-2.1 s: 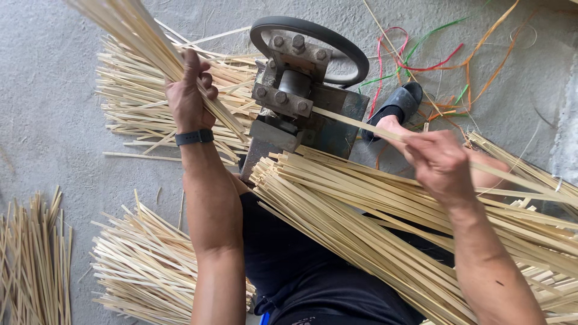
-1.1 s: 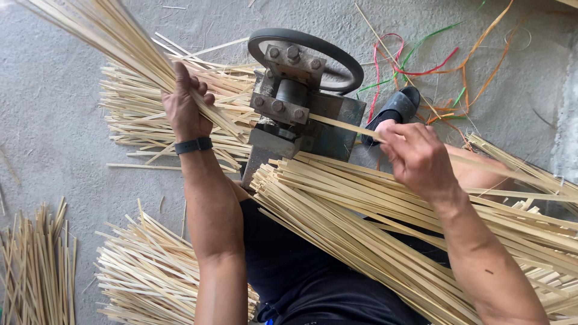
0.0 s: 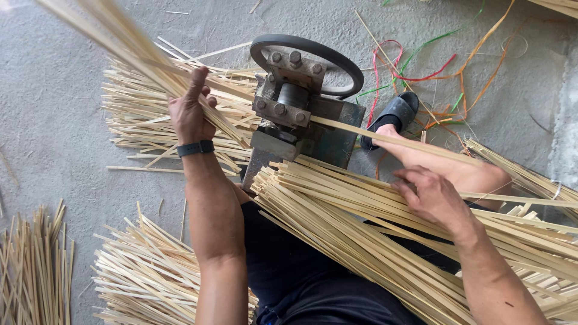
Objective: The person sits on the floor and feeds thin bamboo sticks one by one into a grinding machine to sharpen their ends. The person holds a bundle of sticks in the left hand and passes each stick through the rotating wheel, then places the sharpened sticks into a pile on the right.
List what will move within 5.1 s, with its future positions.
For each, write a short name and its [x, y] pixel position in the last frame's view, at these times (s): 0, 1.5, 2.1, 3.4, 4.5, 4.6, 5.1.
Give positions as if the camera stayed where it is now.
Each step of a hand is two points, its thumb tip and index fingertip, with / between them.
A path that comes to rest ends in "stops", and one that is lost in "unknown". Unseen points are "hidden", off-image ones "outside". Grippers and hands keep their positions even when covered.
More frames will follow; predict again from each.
bundle of pale thin bamboo strips: [158, 68] [167, 66] [176, 65] [178, 61] [181, 61] [181, 61] [149, 67]
single bamboo strip: hidden [444, 156] [231, 91] hidden hidden hidden hidden
single bamboo strip: hidden hidden hidden hidden [424, 188] [437, 183] [445, 157]
left hand: [197, 71]/[184, 73] [188, 70]/[191, 74] [213, 78]/[209, 77] [205, 73]/[203, 71] [211, 76]/[209, 74] [204, 73]/[209, 77] [193, 77]/[188, 79]
right hand: [396, 185]/[395, 174] [457, 166]/[462, 161] [391, 201]/[395, 194] [406, 189]/[405, 184] [416, 189]/[411, 179] [428, 181]/[429, 175] [446, 150]/[453, 150]

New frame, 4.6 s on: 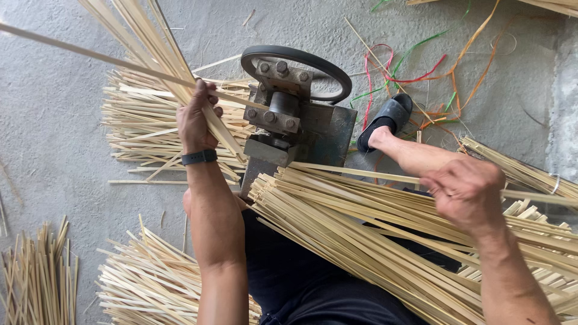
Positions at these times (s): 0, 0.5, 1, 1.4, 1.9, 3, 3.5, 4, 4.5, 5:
bundle of pale thin bamboo strips: [176, 70] [145, 78] [164, 75] [148, 73] [150, 74] [156, 73] stops
single bamboo strip: [433, 182] [441, 156] [201, 85] [112, 83] hidden hidden hidden hidden hidden hidden
single bamboo strip: hidden hidden hidden [457, 156] [313, 120] hidden hidden hidden hidden hidden
single bamboo strip: hidden hidden hidden hidden hidden hidden hidden [450, 164] [282, 118] [100, 70]
left hand: [199, 82]/[204, 85] [188, 86]/[184, 88] [199, 84]/[199, 83] [168, 85]/[179, 87] [199, 84]/[196, 83] [194, 87]/[189, 86] [189, 86]/[197, 83] [186, 87]/[194, 87] [197, 89]/[196, 86] [179, 87]/[189, 90]
right hand: [424, 180]/[424, 174] [441, 149]/[448, 149] [397, 188]/[397, 183] [471, 162]/[478, 157] [403, 196]/[404, 186] [449, 168]/[451, 162] [421, 184]/[432, 165] [437, 167]/[442, 157] [402, 198]/[403, 189] [457, 166]/[463, 161]

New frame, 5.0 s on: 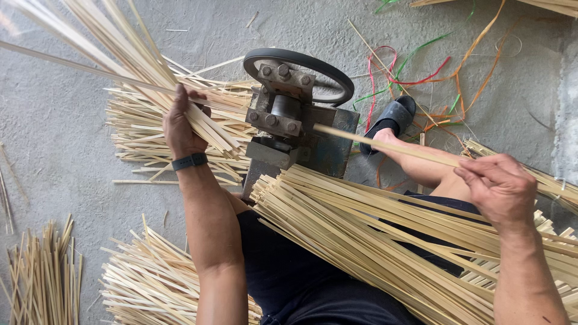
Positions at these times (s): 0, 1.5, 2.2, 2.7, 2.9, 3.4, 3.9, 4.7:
bundle of pale thin bamboo strips: [154, 79] [152, 77] [133, 79] [171, 75] [170, 76] [153, 74] [152, 75] [158, 80]
single bamboo strip: hidden hidden [443, 188] [426, 156] [250, 109] [118, 74] hidden hidden
left hand: [178, 89]/[188, 92] [196, 89]/[195, 90] [165, 88]/[177, 93] [211, 92]/[203, 90] [207, 88]/[206, 89] [177, 85]/[191, 92] [199, 90]/[193, 91] [184, 88]/[193, 91]
right hand: [455, 168]/[460, 164] [399, 200]/[400, 193] [444, 186]/[444, 184] [396, 176]/[398, 165] [399, 203]/[399, 200] [422, 195]/[419, 189] [421, 171]/[418, 157] [460, 175]/[462, 173]

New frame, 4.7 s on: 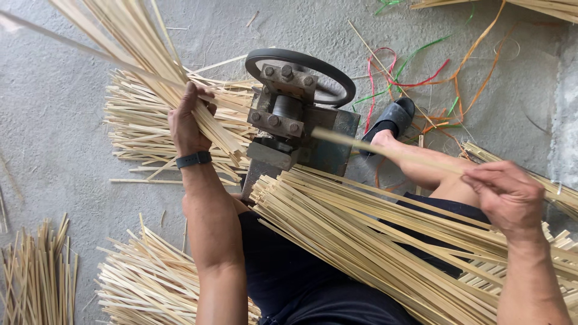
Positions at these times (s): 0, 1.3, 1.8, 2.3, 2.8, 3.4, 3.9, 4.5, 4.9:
bundle of pale thin bamboo strips: [163, 77] [141, 75] [159, 73] [131, 76] [165, 72] [131, 77] [133, 68] [128, 75] [150, 72]
single bamboo strip: hidden hidden [435, 202] [438, 167] [187, 88] hidden hidden hidden hidden
left hand: [188, 85]/[197, 88] [187, 87]/[185, 87] [202, 88]/[203, 85] [180, 88]/[181, 87] [205, 86]/[207, 85] [178, 88]/[181, 88] [192, 89]/[193, 83] [173, 87]/[180, 93] [200, 89]/[200, 84]
right hand: [463, 177]/[466, 175] [408, 182]/[411, 170] [419, 199]/[419, 195] [401, 173]/[404, 152] [418, 203]/[418, 198] [437, 175]/[439, 172] [404, 208]/[406, 202] [400, 174]/[402, 157] [403, 209]/[403, 205]

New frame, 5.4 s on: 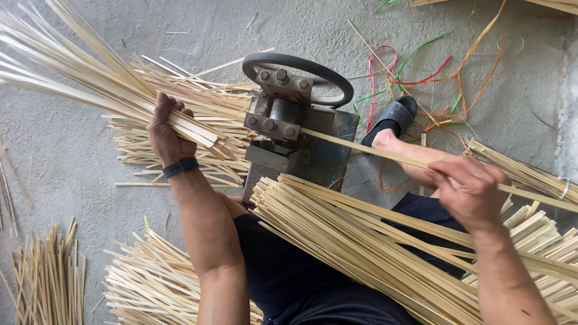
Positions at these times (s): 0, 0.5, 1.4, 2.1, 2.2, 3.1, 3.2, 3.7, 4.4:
bundle of pale thin bamboo strips: [117, 86] [141, 83] [137, 79] [146, 79] [134, 79] [150, 79] [133, 79] [151, 79] [125, 84]
single bamboo strip: hidden hidden hidden hidden hidden [459, 181] [455, 178] [275, 123] hidden
left hand: [156, 95]/[166, 96] [186, 93]/[188, 85] [193, 100]/[186, 93] [186, 94]/[193, 91] [173, 95]/[180, 93] [186, 93]/[193, 93] [172, 94]/[182, 95] [195, 93]/[196, 88] [176, 98]/[178, 97]
right hand: [430, 170]/[432, 162] [398, 214]/[398, 209] [399, 161]/[403, 149] [436, 173]/[442, 167] [416, 169]/[422, 163] [457, 181]/[453, 181] [449, 174]/[449, 172] [397, 204]/[400, 193] [403, 185]/[405, 169]

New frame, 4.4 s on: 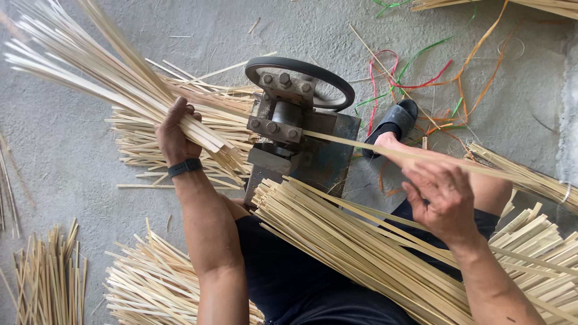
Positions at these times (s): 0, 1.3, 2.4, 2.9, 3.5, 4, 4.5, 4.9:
bundle of pale thin bamboo strips: [131, 86] [149, 85] [79, 313] [161, 279] stops
large bundle of yellow bamboo strips: [379, 256] [379, 256] [338, 226] [358, 230] [358, 230] [389, 212] [392, 205] [400, 213]
single bamboo strip: hidden hidden hidden [411, 181] [319, 127] [181, 86] [141, 117] [170, 125]
left hand: [178, 99]/[180, 99] [190, 98]/[193, 91] [147, 308]/[133, 313] [169, 236]/[142, 239] [231, 95]/[229, 89] [184, 84]/[186, 74] [160, 114]/[162, 105] [174, 121]/[178, 111]
right hand: [403, 188]/[405, 172] [379, 223]/[378, 210] [365, 212]/[364, 204] [411, 180]/[411, 176] [349, 245]/[359, 177] [378, 214]/[357, 175] [396, 172]/[396, 167] [439, 160]/[442, 149]

